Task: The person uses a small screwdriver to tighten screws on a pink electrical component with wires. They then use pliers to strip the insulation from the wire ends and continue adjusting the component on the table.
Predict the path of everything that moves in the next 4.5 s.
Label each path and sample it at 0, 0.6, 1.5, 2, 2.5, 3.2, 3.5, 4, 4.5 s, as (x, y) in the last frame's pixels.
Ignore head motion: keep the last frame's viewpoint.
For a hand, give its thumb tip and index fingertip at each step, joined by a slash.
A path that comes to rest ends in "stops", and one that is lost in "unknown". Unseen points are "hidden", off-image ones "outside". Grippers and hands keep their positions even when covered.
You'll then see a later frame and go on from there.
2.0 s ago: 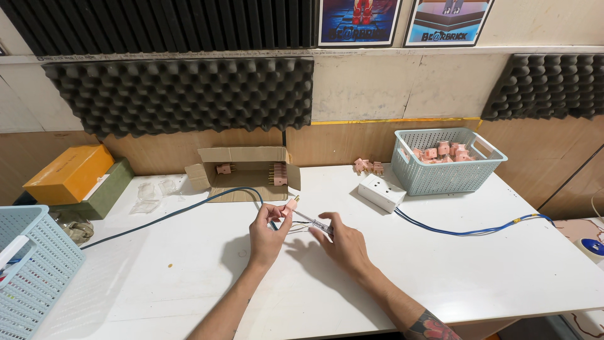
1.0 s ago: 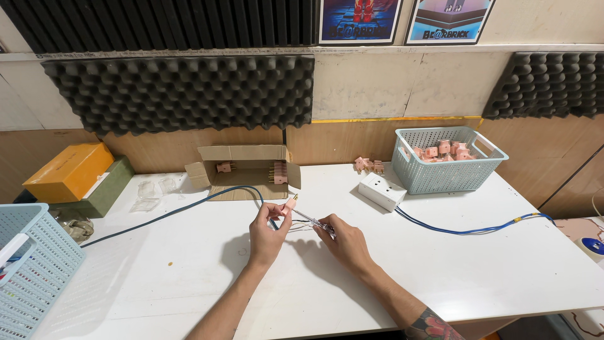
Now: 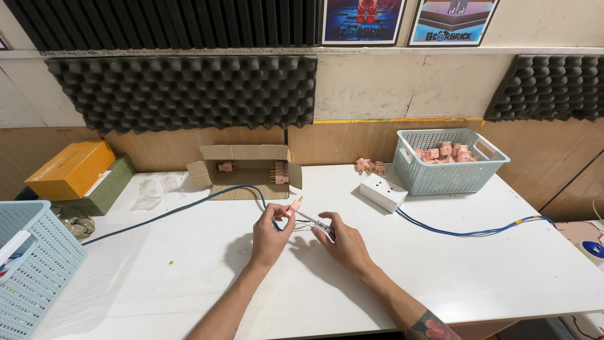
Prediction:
left hand: (291, 217)/(283, 218) (293, 218)/(284, 218) (289, 210)/(275, 208) (292, 210)/(278, 206) (293, 210)/(278, 205) (297, 216)/(289, 202) (295, 216)/(289, 198) stops

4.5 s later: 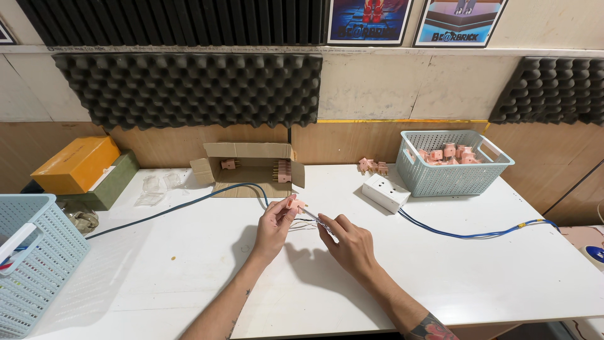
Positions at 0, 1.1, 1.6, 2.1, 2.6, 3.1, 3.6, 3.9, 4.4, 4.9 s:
right hand: (323, 225)/(320, 220) (322, 226)/(320, 221) (321, 223)/(319, 216) (321, 224)/(326, 223) (320, 226)/(327, 224) (323, 223)/(323, 219) (321, 225)/(321, 220) (320, 225)/(321, 221) (317, 229)/(320, 225) (320, 229)/(330, 229)

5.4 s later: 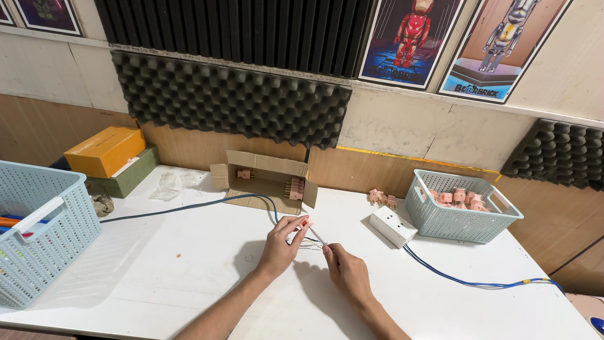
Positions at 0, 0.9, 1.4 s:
pink electrical plug: (306, 223) (285, 210) (274, 211)
small clear-handled screwdriver: (324, 244) (343, 232) (344, 242)
left hand: (306, 229)/(309, 217) (285, 213)/(283, 210) (274, 215)/(274, 204)
right hand: (327, 251)/(327, 255) (340, 238)/(343, 237) (344, 243)/(344, 242)

